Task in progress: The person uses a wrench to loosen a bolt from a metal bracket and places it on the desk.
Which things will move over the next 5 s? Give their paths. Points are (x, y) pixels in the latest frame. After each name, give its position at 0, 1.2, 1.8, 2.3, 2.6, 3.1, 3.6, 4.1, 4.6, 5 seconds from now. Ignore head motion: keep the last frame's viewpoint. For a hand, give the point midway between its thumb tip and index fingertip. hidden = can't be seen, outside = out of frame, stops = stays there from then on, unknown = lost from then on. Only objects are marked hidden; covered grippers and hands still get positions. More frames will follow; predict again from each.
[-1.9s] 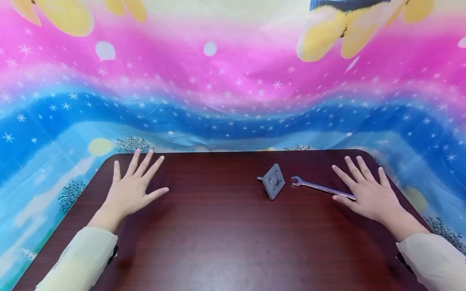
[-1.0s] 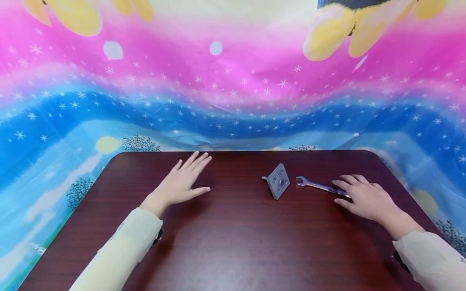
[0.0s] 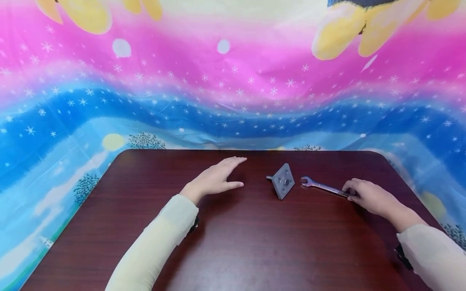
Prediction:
silver open-end wrench: (329, 189) (330, 187) (328, 190) (329, 193) (329, 196) (327, 198) (323, 199) (316, 198) (301, 193) (285, 189)
gray square metal bracket: (283, 181) (283, 181) (283, 182) (283, 184) (283, 184) (283, 185) (283, 189) (273, 187) (258, 181) (244, 179)
silver hex bolt: (286, 182) (286, 182) (286, 182) (286, 184) (286, 185) (287, 185) (287, 189) (276, 189) (260, 182) (247, 180)
left hand: (247, 172) (278, 175) (282, 178) (285, 178) (287, 179) (287, 181) (287, 187) (276, 186) (259, 181) (244, 180)
right hand: (349, 197) (347, 197) (347, 198) (350, 202) (352, 206) (350, 207) (347, 209) (338, 208) (322, 201) (305, 199)

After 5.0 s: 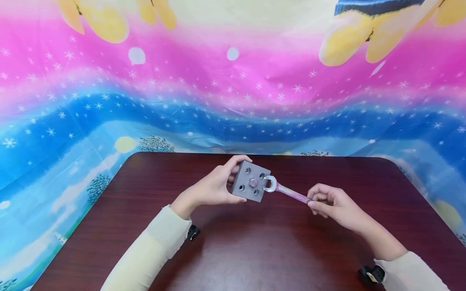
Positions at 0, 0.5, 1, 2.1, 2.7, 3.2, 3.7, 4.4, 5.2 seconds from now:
silver open-end wrench: (291, 192) (273, 191) (265, 188) (263, 195) (270, 178) (265, 175) (255, 181) (258, 185) (262, 196)
gray square metal bracket: (251, 181) (241, 179) (235, 173) (237, 204) (230, 193) (227, 172) (227, 167) (231, 178) (236, 209)
silver hex bolt: (253, 183) (244, 180) (238, 174) (240, 205) (233, 193) (229, 172) (229, 166) (233, 177) (239, 210)
left hand: (251, 183) (241, 180) (235, 175) (238, 205) (230, 193) (226, 174) (227, 169) (230, 179) (237, 209)
right hand: (312, 203) (294, 203) (282, 200) (280, 191) (286, 180) (281, 187) (270, 194) (275, 193) (279, 192)

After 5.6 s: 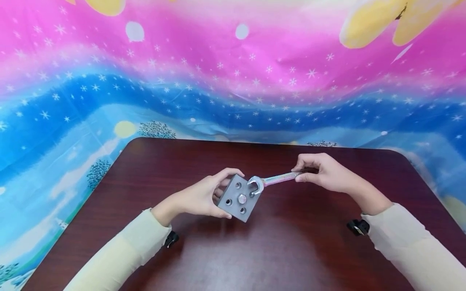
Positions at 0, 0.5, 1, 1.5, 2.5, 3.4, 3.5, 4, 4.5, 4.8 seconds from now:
silver open-end wrench: (278, 179) (277, 182) (266, 180) (265, 184) (269, 190) (276, 181) (276, 181) (270, 176) (262, 178) (260, 178)
gray square metal bracket: (239, 198) (239, 181) (237, 167) (238, 171) (242, 202) (243, 189) (241, 185) (236, 167) (237, 162) (237, 161)
silver hex bolt: (242, 199) (242, 182) (241, 166) (241, 171) (246, 204) (245, 190) (244, 186) (239, 166) (240, 161) (240, 160)
left hand: (241, 197) (238, 182) (237, 168) (238, 173) (243, 203) (242, 189) (240, 185) (236, 168) (238, 164) (237, 164)
right hand: (298, 179) (296, 191) (284, 196) (281, 196) (286, 188) (293, 181) (295, 182) (287, 188) (277, 193) (274, 195)

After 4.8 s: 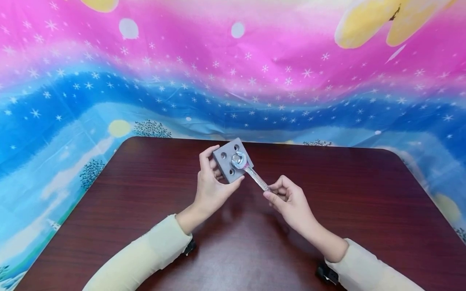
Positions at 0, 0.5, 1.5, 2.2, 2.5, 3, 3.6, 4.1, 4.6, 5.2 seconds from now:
silver open-end wrench: (256, 177) (256, 177) (266, 193) (266, 189) (270, 183) (265, 178) (262, 184) (258, 183) (267, 190) (266, 204)
gray square metal bracket: (233, 160) (234, 159) (239, 203) (231, 201) (233, 186) (233, 167) (236, 168) (236, 166) (242, 187) (244, 215)
silver hex bolt: (236, 159) (238, 158) (244, 205) (235, 202) (236, 187) (236, 166) (240, 167) (239, 165) (245, 188) (247, 217)
left hand: (233, 163) (235, 162) (241, 204) (232, 201) (232, 186) (232, 168) (235, 170) (235, 170) (242, 188) (245, 214)
right hand: (270, 194) (269, 193) (284, 191) (284, 189) (288, 188) (281, 191) (276, 198) (272, 197) (283, 195) (283, 198)

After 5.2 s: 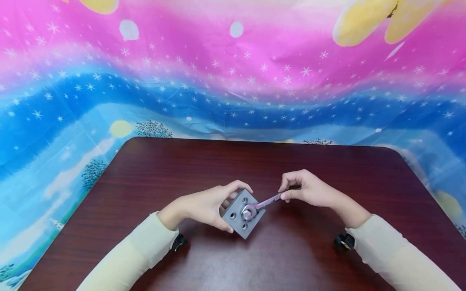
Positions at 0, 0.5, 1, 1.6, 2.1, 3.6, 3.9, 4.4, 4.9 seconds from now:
silver open-end wrench: (267, 202) (276, 191) (272, 179) (265, 182) (265, 184) (277, 185) (278, 171) (263, 175) (259, 179)
gray square metal bracket: (244, 213) (241, 201) (239, 174) (237, 166) (241, 173) (244, 190) (239, 171) (234, 161) (234, 163)
silver hex bolt: (248, 215) (246, 202) (242, 173) (242, 165) (244, 172) (247, 192) (243, 170) (237, 160) (237, 161)
left hand: (245, 212) (243, 201) (237, 174) (238, 169) (240, 175) (244, 191) (239, 172) (234, 163) (234, 164)
right hand: (283, 197) (293, 189) (287, 188) (281, 195) (280, 194) (294, 184) (293, 183) (277, 190) (272, 193)

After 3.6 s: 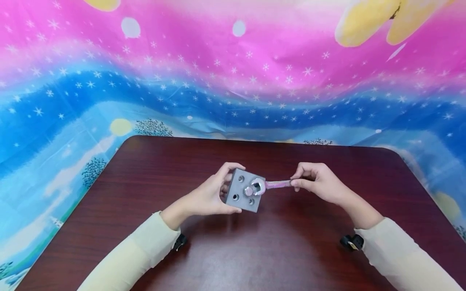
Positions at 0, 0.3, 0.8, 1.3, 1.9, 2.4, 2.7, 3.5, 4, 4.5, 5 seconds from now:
silver open-end wrench: (277, 184) (279, 171) (264, 174) (260, 178) (261, 180) (266, 188) (268, 196) (280, 180) (264, 177) (259, 180) (264, 186)
gray square metal bracket: (245, 190) (240, 170) (235, 161) (235, 162) (237, 167) (240, 186) (242, 201) (238, 185) (232, 164) (235, 166) (239, 179)
silver hex bolt: (248, 192) (244, 170) (239, 159) (239, 160) (239, 166) (244, 187) (246, 204) (242, 186) (235, 163) (239, 165) (243, 179)
left hand: (245, 190) (241, 172) (235, 162) (235, 163) (236, 169) (239, 187) (243, 201) (239, 186) (232, 167) (235, 169) (238, 180)
right hand: (295, 184) (294, 183) (278, 190) (273, 192) (275, 192) (280, 194) (283, 196) (295, 187) (277, 191) (272, 194) (279, 194)

